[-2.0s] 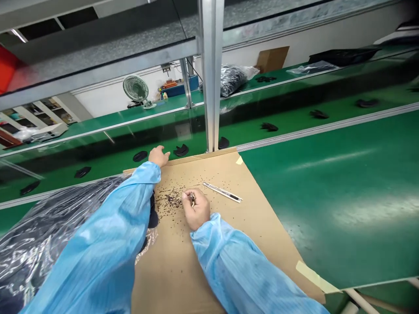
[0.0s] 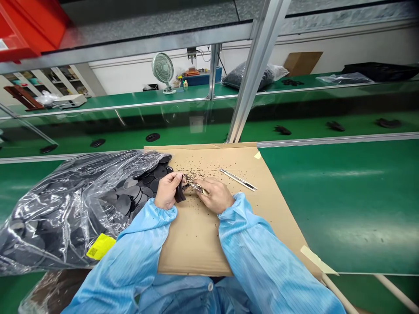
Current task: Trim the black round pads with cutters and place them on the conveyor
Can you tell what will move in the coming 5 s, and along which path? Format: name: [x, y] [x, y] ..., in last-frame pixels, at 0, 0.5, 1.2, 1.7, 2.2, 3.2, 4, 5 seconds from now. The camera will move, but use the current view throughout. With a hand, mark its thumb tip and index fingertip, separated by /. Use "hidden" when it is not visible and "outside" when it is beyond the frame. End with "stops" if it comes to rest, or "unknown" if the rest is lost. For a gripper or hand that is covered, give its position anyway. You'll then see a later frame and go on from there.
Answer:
small metal cutters: [197, 187] [198, 189] [202, 186] [194, 199] [196, 193] [195, 197] [203, 185] [208, 180]
black round pad: [179, 189] [179, 191] [187, 181] [184, 180] [182, 189] [184, 193] hidden [183, 180]
left hand: [183, 174]/[182, 174] [183, 175]/[182, 175] [190, 181]/[185, 172] [183, 174]/[183, 172] [184, 174]/[186, 175] [188, 179]/[190, 179] unknown
right hand: [198, 190]/[192, 183] [204, 193]/[194, 188] [198, 187]/[197, 186] [191, 199]/[184, 193] [195, 195]/[188, 188] [200, 200]/[192, 199] [203, 187]/[198, 186] [202, 181]/[202, 176]

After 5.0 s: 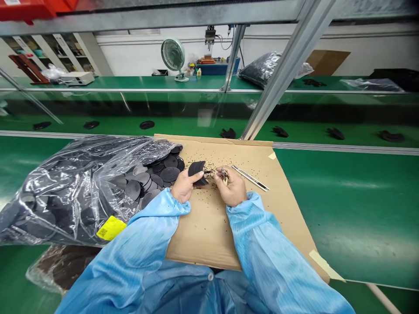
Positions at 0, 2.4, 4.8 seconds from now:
small metal cutters: [223, 175] hidden [209, 179]

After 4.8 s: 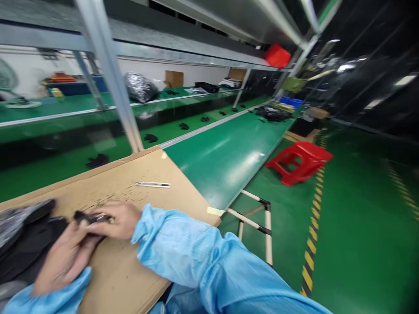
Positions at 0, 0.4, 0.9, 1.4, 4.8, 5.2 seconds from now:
small metal cutters: [101, 218] [105, 218] [104, 224] [122, 198] [126, 194] [119, 198]
black round pad: hidden [95, 221] [96, 221] [21, 174] outside outside
black round pad: [98, 161] [98, 161] [98, 161] [98, 161] [87, 211] [90, 224]
right hand: [86, 230]/[87, 218] [95, 222]/[84, 223] [93, 224]/[83, 226] [108, 199]/[108, 196] [114, 200]/[120, 186] [102, 211]/[104, 205]

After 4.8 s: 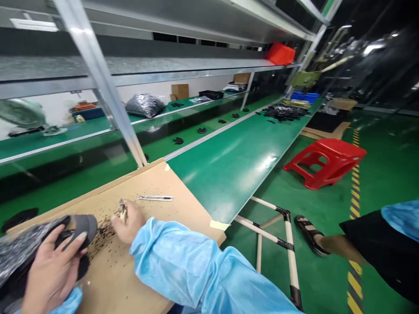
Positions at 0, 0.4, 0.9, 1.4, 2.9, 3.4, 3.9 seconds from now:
small metal cutters: [122, 211] [115, 216] [107, 226] [105, 233] [102, 238] [102, 243] [104, 244]
black round pad: [80, 231] [79, 246] [48, 256] [44, 257] [56, 252] [59, 254] [65, 255]
left hand: [90, 232]/[71, 222] [87, 235]/[84, 230] [72, 236]/[73, 230] [66, 239]/[70, 229] [72, 236]/[77, 230] [75, 237]/[82, 231] [75, 237]/[83, 230]
right hand: [111, 218]/[117, 204] [99, 229]/[102, 223] [99, 231]/[100, 224] [102, 237]/[100, 229] [103, 244]/[98, 238] [102, 247]/[100, 246] [111, 245]/[107, 245]

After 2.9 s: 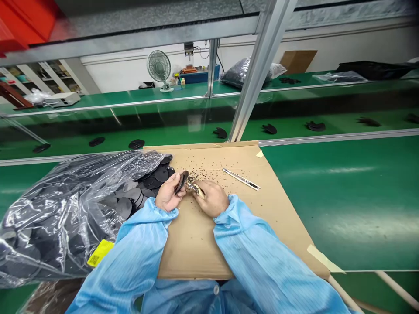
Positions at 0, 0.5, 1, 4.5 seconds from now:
small metal cutters: [195, 188] [194, 192] [195, 193] [209, 176]
black round pad: [181, 181] [183, 184] [184, 187] [193, 181]
left hand: [183, 174]/[184, 171] [185, 176]/[187, 174] [186, 177]/[187, 174] [194, 181]/[193, 175]
right hand: [195, 193]/[192, 186] [194, 195]/[192, 193] [200, 197]/[196, 195] [196, 181]/[200, 178]

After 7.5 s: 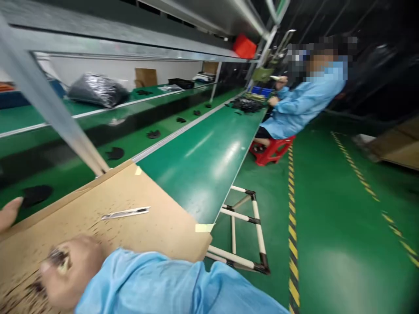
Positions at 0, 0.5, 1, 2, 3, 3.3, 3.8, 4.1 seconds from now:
small metal cutters: hidden hidden [54, 267] [50, 281] [50, 282] [61, 270] [48, 280] [49, 281]
black round pad: [36, 194] [29, 232] [16, 300] outside outside outside outside outside

